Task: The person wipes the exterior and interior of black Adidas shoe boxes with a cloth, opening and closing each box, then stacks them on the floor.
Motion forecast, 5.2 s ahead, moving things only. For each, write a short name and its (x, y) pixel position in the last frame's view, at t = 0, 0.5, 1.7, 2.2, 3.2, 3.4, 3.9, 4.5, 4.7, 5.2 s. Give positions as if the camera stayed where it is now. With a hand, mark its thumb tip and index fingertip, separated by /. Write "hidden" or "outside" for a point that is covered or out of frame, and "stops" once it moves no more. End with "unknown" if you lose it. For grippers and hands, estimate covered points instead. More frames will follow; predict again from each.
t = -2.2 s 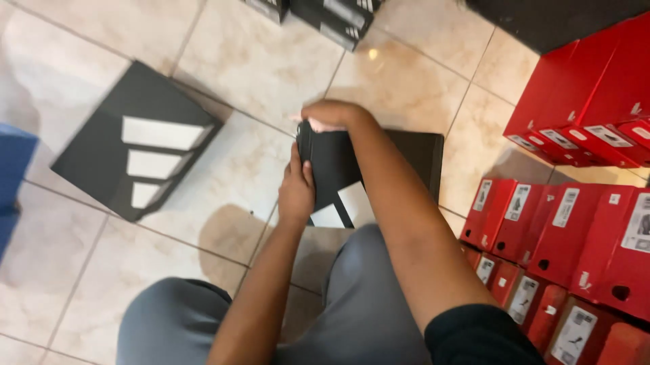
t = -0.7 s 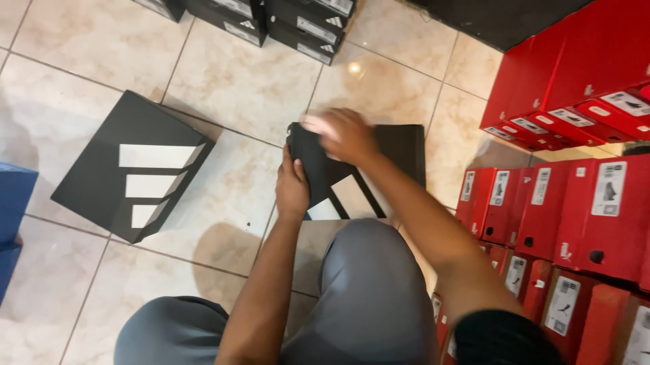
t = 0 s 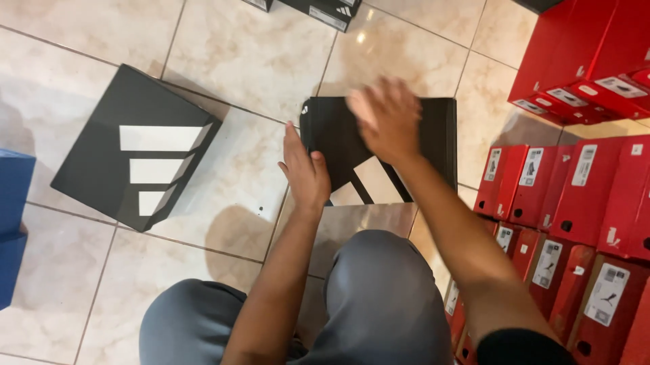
pink cloth: (364, 105) (409, 126) (352, 141) (329, 142) (363, 122) (331, 160) (346, 149) (357, 159) (431, 145) (402, 152)
left hand: (316, 151)/(291, 124) (313, 150)/(293, 128) (318, 148)/(306, 128) (263, 150)/(275, 126) (275, 137)/(278, 124) (302, 139)/(292, 120) (322, 151)/(314, 128) stops
right hand: (360, 123)/(360, 91) (401, 145)/(406, 121) (350, 163)/(355, 134) (330, 173)/(322, 144) (362, 138)/(365, 108) (330, 192)/(319, 169) (346, 162)/(342, 141) (353, 187)/(349, 155) (408, 165)/(419, 134) (386, 181)/(383, 150)

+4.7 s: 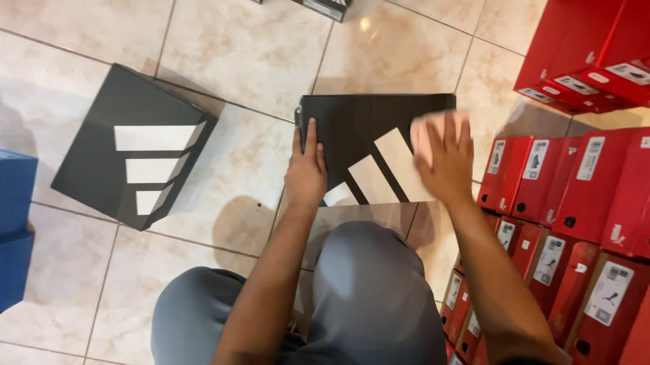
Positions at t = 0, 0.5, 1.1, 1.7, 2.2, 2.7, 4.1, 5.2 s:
pink cloth: (435, 134) (402, 145) (403, 147) (429, 125) (408, 147) (356, 151) (450, 186) (448, 144)
right hand: (411, 156)/(421, 123) (385, 175)/(382, 142) (386, 174)/(384, 142) (406, 148)/(416, 113) (391, 177)/(389, 145) (355, 180)/(347, 149) (457, 159)/(452, 160) (448, 126)/(454, 120)

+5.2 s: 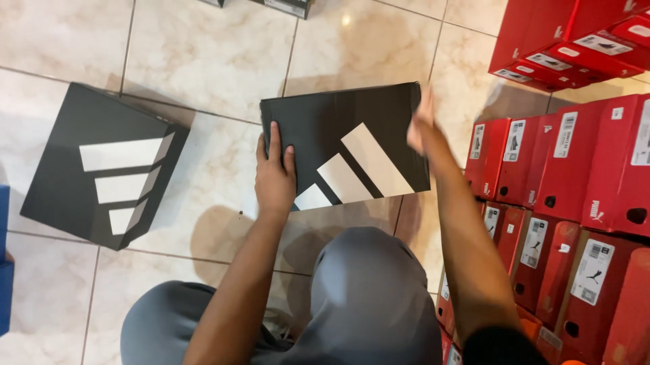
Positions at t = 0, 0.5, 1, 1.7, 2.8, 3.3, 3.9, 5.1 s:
pink cloth: (418, 126) (436, 139) (380, 173) (377, 191) (327, 215) (434, 153) (336, 141) (249, 53)
black Adidas shoe box: (347, 146) (342, 134) (347, 125) (343, 122) (346, 124) (359, 128) (343, 139) (280, 137)
left hand: (290, 150)/(274, 123) (304, 166)/(274, 126) (314, 149)/(282, 112) (312, 150)/(273, 126) (336, 157)/(293, 137) (339, 169)/(304, 138) (237, 138)/(256, 88) (190, 182)/(174, 115)
right hand: (414, 107)/(422, 100) (442, 124)/(444, 122) (374, 161)/(370, 164) (368, 179)/(383, 165) (326, 213)/(322, 211) (434, 171)/(438, 165) (321, 180)/(323, 127) (245, 78)/(247, 41)

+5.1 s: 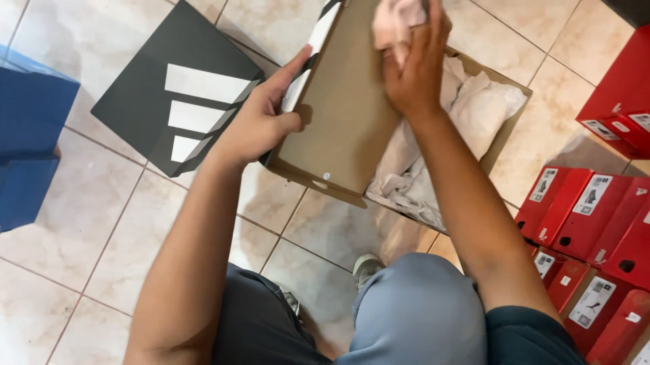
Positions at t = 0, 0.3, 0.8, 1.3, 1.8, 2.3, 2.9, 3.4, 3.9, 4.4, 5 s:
pink cloth: (396, 22) (337, 78) (397, 57) (353, 26) (385, 17) (337, 63) (313, 145) (544, 189) (519, 202) (471, 199) (464, 224)
black Adidas shoe box: (406, 127) (403, 124) (407, 123) (400, 119) (389, 117) (384, 112) (386, 113) (486, 135) (454, 164) (430, 165) (428, 182)
left hand: (292, 129)/(311, 54) (292, 128)/(309, 59) (284, 129)/(307, 54) (283, 131)/(303, 55) (278, 130)/(296, 57) (276, 131)/(289, 59) (272, 138)/(282, 67) (380, 122)/(389, 52) (419, 151)/(399, 119) (413, 152)/(392, 125) (403, 173)/(386, 135)
right hand: (374, 45)/(404, 10) (336, 108)/(334, 67) (373, 94)/(382, 62) (344, 62)/(357, 39) (384, 48)/(387, 19) (350, 85)/(341, 57) (324, 156)/(317, 134) (547, 205)/(560, 186) (507, 211)/(501, 209) (467, 199)/(476, 186) (440, 230)/(441, 210)

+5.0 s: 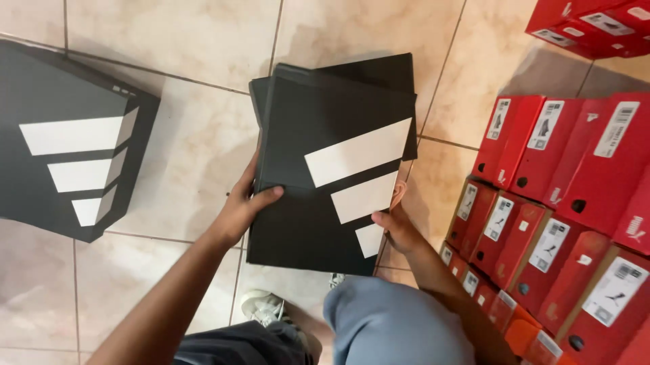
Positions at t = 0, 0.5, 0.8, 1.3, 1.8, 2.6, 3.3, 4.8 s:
pink cloth: (399, 193) (600, 199) hidden hidden hidden outside (321, 148) (219, 58)
black Adidas shoe box: (333, 170) (428, 131) hidden hidden hidden hidden hidden hidden
left hand: (284, 186)/(260, 142) outside/(150, 208) unknown
right hand: (373, 214)/(372, 186) (532, 248)/(517, 179) unknown

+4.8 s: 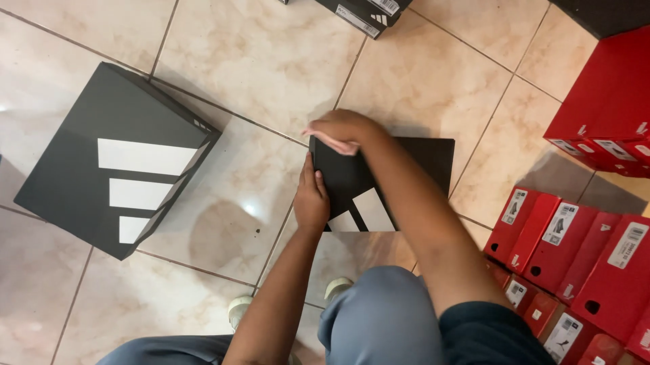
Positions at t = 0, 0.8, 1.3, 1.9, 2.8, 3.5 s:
pink cloth: (333, 140) (371, 151) (347, 150) (358, 178) (377, 157) (347, 204)
left hand: (316, 171)/(307, 150) (318, 177)/(309, 156) (318, 177)/(311, 155) (322, 172)/(318, 150) (272, 156)/(288, 144) (309, 166)/(308, 145)
right hand: (309, 131)/(324, 138) (354, 139)/(359, 141) (335, 137)/(338, 141) (336, 199)/(336, 174) (352, 178)/(361, 146) (331, 230)/(325, 202)

